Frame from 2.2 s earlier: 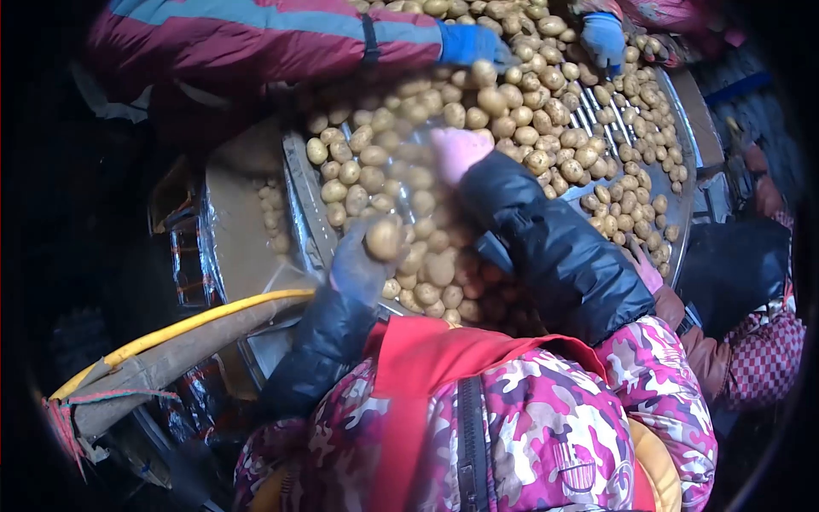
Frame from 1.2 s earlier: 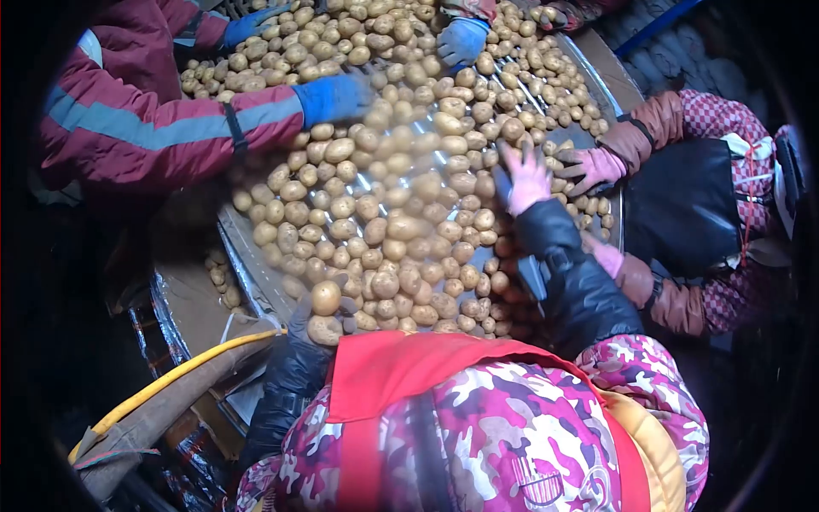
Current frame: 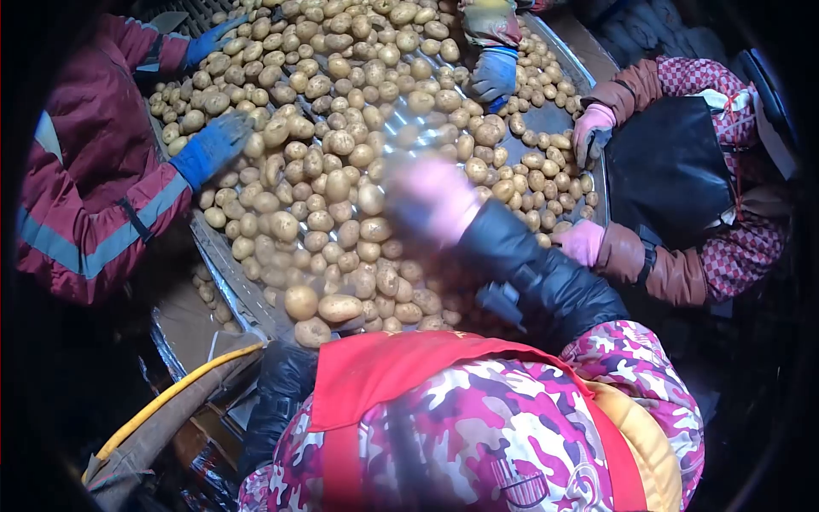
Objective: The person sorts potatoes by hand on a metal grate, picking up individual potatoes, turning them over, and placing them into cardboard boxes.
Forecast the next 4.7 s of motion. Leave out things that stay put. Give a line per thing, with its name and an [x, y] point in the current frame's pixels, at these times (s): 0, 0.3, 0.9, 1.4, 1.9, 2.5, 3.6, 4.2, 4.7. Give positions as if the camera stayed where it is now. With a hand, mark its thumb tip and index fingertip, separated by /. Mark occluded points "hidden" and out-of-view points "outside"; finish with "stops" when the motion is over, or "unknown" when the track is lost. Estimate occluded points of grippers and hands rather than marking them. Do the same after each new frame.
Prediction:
handful of large potatoes: [316, 312] [317, 317] [305, 315] [280, 358] hidden hidden hidden hidden hidden
large oval potato: hidden hidden [419, 220] [341, 287] [354, 277] [322, 333] hidden hidden hidden
left hand: [285, 297]/[324, 276] [291, 316]/[316, 287] [263, 293]/[313, 275] [247, 346]/[280, 329] [288, 319]/[307, 303] [312, 339]/[332, 332] [369, 241]/[338, 198] [366, 302]/[356, 256] [413, 254]/[404, 213]
right hand: [401, 201]/[395, 179] [484, 141]/[493, 114] [405, 214]/[413, 184] [343, 288]/[333, 285] [362, 255]/[335, 270] [340, 321]/[328, 294] [403, 285]/[390, 268] [482, 211]/[490, 180] [458, 349]/[440, 327]

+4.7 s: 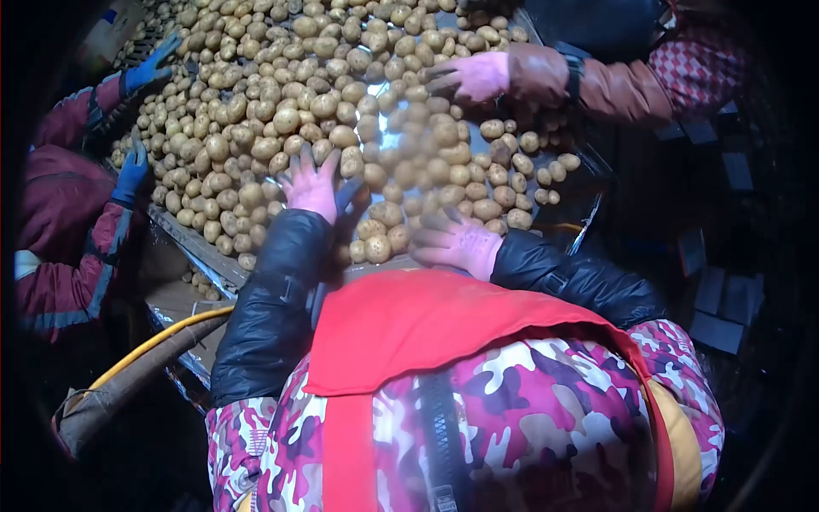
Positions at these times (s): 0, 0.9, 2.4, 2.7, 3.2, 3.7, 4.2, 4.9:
left hand: [358, 186]/[334, 151] [346, 190]/[331, 155] [287, 238]/[263, 213] [294, 162]/[290, 144] [325, 141]/[306, 137] [311, 167]/[308, 145] [266, 246]/[288, 236] [254, 230]/[304, 217]
right hand: [446, 268]/[415, 250] [428, 197]/[424, 159] [331, 144]/[313, 115] [380, 81]/[377, 57] [322, 111]/[318, 109] [339, 132]/[330, 112] [274, 162]/[279, 152] [264, 161]/[269, 151]

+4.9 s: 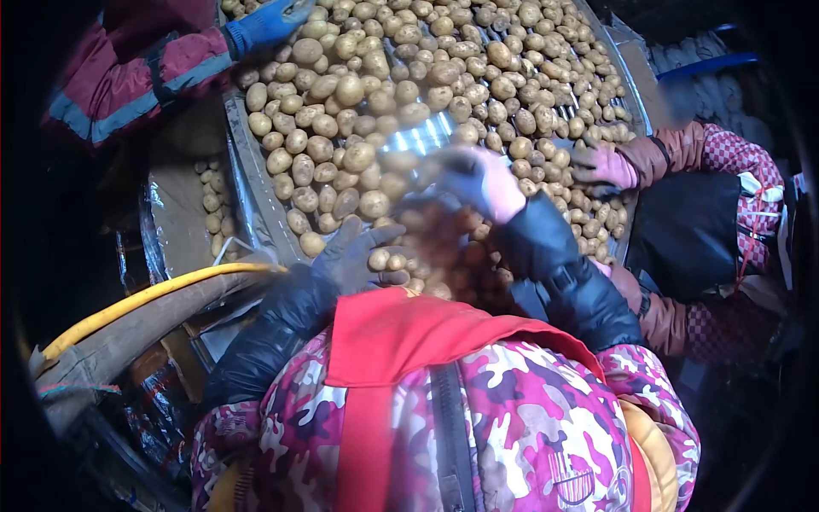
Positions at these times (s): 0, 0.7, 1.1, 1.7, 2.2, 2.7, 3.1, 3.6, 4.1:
left hand: [354, 217]/[400, 234] [367, 229]/[387, 243] [378, 241]/[398, 248] [379, 252]/[397, 246] [383, 256]/[395, 252] [381, 270]/[396, 247] [382, 253]/[398, 244] [383, 240]/[401, 247] [386, 255]/[409, 254]
right hand: [424, 173]/[425, 160] [390, 141]/[394, 120] [334, 108]/[343, 84] [430, 136]/[437, 118] [494, 75]/[493, 53] [516, 106]/[520, 88] [535, 111]/[545, 91] [359, 67]/[371, 31] [337, 85]/[330, 69]

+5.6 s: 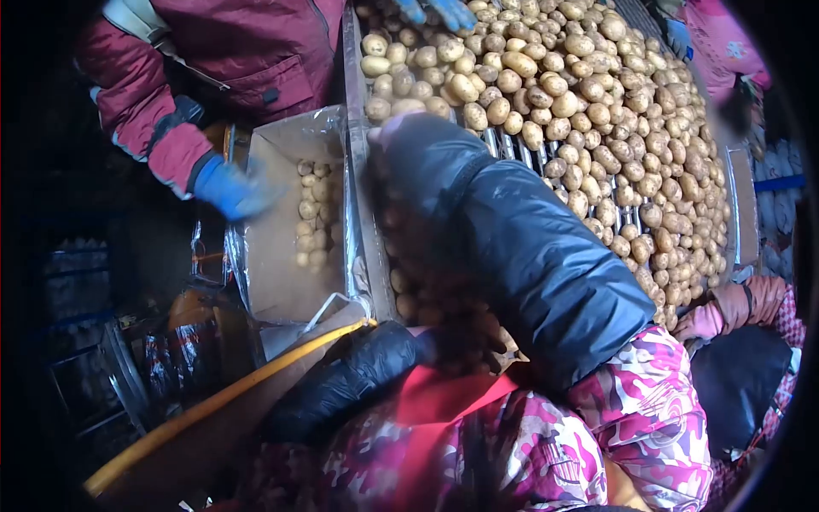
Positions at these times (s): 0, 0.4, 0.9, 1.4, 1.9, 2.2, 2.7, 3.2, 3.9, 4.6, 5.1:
handful of small potatoes: hidden [459, 360] [435, 367] [337, 367] hidden hidden hidden hidden hidden hidden hidden
handful of brown potatoes: hidden hidden hidden hidden hidden [578, 358] [563, 350] [585, 376] [513, 382] [418, 419] [277, 303]
left hand: [471, 351]/[486, 353] [477, 342]/[486, 351] [435, 361]/[453, 343] [321, 357]/[336, 354] [494, 350]/[492, 301] [513, 294]/[514, 284] [560, 269]/[566, 240] [563, 374]/[561, 347] [519, 390]/[540, 365] [421, 439]/[452, 377] [251, 270]/[270, 257]
right hand: [374, 131]/[390, 132] [401, 142]/[408, 141] [527, 204]/[541, 156] [542, 301]/[545, 262] [515, 378]/[508, 353] [592, 352]/[595, 306] [555, 365]/[561, 335] [580, 372]/[576, 354] [541, 387]/[541, 351] [468, 379]/[462, 341] [551, 270]/[553, 249]

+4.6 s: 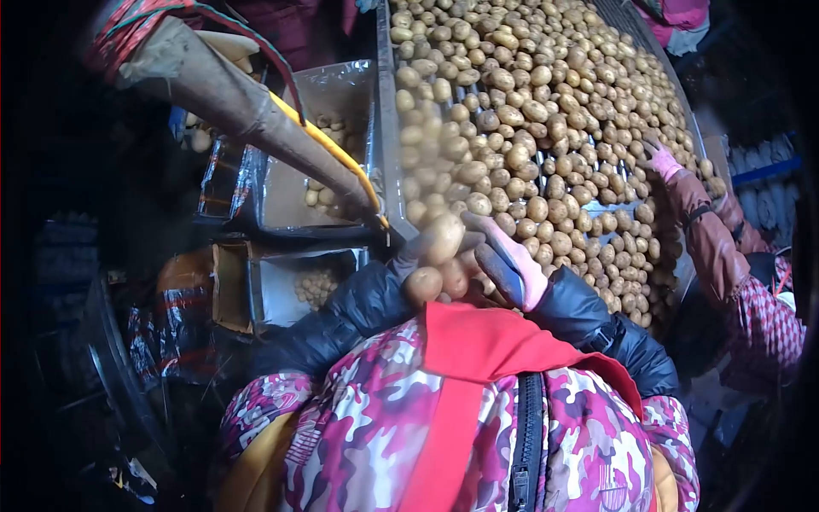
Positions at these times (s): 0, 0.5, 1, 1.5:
handful of brown potatoes: [436, 261] [281, 225] hidden hidden
left hand: [445, 260]/[468, 224] [262, 188]/[284, 178] [430, 255]/[437, 253] [492, 196]/[509, 216]
right hand: [482, 247]/[472, 216] [544, 171]/[543, 153] [526, 166]/[524, 155] [560, 127]/[568, 104]

